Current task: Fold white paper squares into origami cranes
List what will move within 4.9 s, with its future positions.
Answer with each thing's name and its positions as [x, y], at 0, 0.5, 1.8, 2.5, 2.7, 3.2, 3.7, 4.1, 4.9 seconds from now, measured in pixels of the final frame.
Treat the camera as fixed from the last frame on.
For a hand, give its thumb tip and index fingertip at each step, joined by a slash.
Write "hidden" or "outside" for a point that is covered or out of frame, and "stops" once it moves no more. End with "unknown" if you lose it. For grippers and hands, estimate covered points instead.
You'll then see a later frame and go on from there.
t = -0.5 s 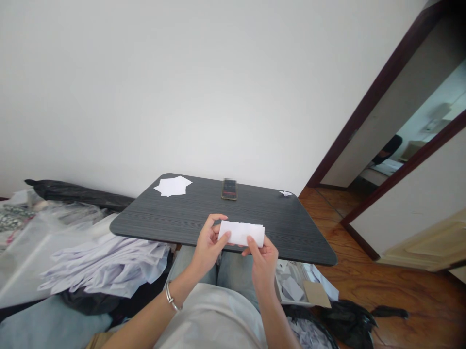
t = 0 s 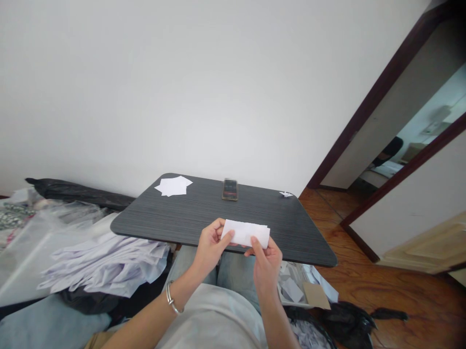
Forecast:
left hand: [239, 232]/[234, 231] [238, 234]/[235, 232] [243, 242]/[233, 230] [245, 244]/[235, 231] [244, 241]/[236, 230] stops
right hand: [253, 237]/[250, 234] [257, 235]/[261, 226] [261, 238]/[255, 238] [260, 237]/[255, 238] [260, 238]/[255, 238] [260, 238]/[255, 239] [260, 237]/[255, 239] [251, 240]/[256, 238] [251, 239]/[258, 232]

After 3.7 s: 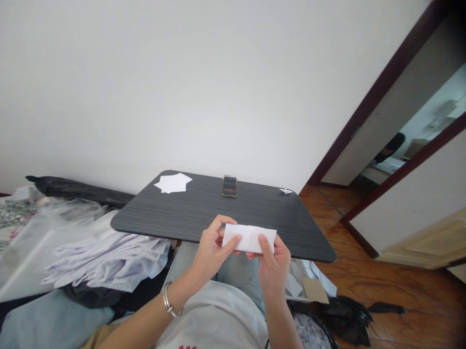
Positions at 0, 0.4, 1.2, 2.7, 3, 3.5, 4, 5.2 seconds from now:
white paper square: [249, 239] [249, 238] [250, 237] [257, 233] [249, 237] [249, 236] [253, 234] [247, 237]
left hand: [244, 236]/[236, 227] [244, 237]/[237, 228] [244, 235]/[236, 235] [222, 232]/[222, 239] [246, 238]/[244, 243] [237, 241]/[227, 250] [224, 231]/[219, 244] [243, 246]/[236, 254]
right hand: [260, 234]/[255, 236] [251, 236]/[256, 234] [251, 235]/[258, 229] [256, 233]/[264, 228] [248, 236]/[256, 232] [249, 234]/[256, 232] [252, 233]/[259, 229] [248, 235]/[254, 234]

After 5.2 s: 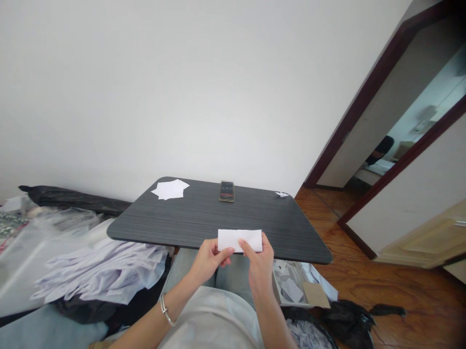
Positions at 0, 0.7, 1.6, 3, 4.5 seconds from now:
white paper square: [240, 240] [258, 234] [248, 238] [242, 232] [231, 229]
left hand: [237, 249]/[231, 257] [222, 239]/[222, 246] [236, 242]/[236, 253] [235, 242]/[234, 247] [223, 239]/[221, 245]
right hand: [242, 239]/[248, 237] [257, 233]/[264, 229] [248, 238]/[253, 235] [242, 239]/[248, 232] [268, 231]/[274, 228]

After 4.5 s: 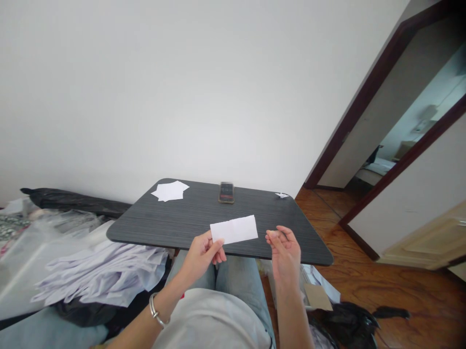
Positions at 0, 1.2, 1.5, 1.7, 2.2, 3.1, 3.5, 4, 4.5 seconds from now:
white paper square: [234, 230] [237, 239] [236, 236] [237, 233] [236, 237] [231, 232] [235, 234] [231, 231] [237, 236]
left hand: [226, 240]/[224, 246] [239, 250]/[238, 259] [235, 247]/[232, 255] [233, 243]/[229, 250] [236, 247]/[233, 252] [232, 242]/[227, 248] [234, 245]/[230, 250] [231, 241]/[227, 248] [234, 247]/[231, 248]
right hand: [271, 232]/[277, 228] [238, 245]/[238, 255] [241, 243]/[241, 251] [247, 240]/[247, 249] [235, 247]/[235, 253] [239, 246]/[239, 246] [236, 246]/[237, 252] [243, 244]/[240, 244] [240, 242]/[237, 254]

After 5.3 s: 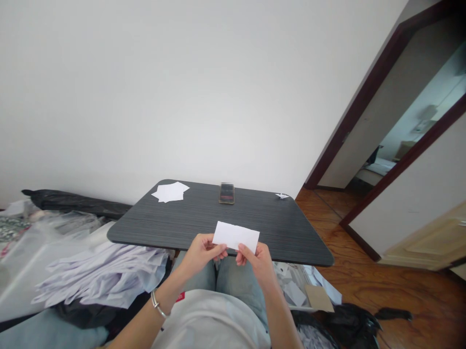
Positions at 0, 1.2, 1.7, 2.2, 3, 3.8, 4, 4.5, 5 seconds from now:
white paper square: [236, 238] [230, 234] [231, 234] [232, 238] [227, 239] [227, 246] [227, 248] [225, 244] [229, 241]
left hand: [229, 247]/[228, 252] [219, 231]/[220, 223] [221, 230]/[218, 217] [225, 242]/[224, 225] [215, 234]/[220, 233] [224, 239]/[225, 232] [227, 243]/[224, 234] [228, 242]/[223, 232] [201, 226]/[203, 213]
right hand: [239, 244]/[236, 256] [251, 236]/[242, 247] [248, 237]/[239, 239] [247, 239]/[240, 245] [241, 242]/[240, 258] [237, 246]/[231, 243] [238, 244]/[232, 241] [232, 248]/[230, 249] [241, 242]/[242, 246]

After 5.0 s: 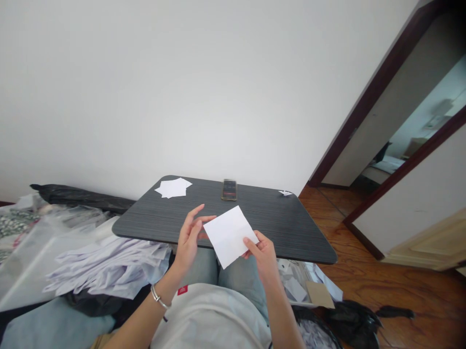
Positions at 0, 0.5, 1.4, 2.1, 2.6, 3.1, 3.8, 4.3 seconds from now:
white paper square: [231, 237] [231, 235] [232, 231] [234, 230] [238, 249] [244, 251] [240, 249] [242, 245]
left hand: [204, 222]/[205, 208] [216, 236]/[219, 235] [222, 233]/[214, 243] [225, 235]/[223, 231] [217, 246]/[219, 244] [222, 245]/[225, 250] [232, 251]/[234, 252] [231, 248]/[230, 250]
right hand: [243, 237]/[244, 241] [255, 236]/[250, 223] [245, 238]/[247, 245] [249, 238]/[249, 242] [258, 250]/[255, 254] [246, 255]/[243, 253] [243, 253]/[240, 250] [243, 251]/[242, 250]

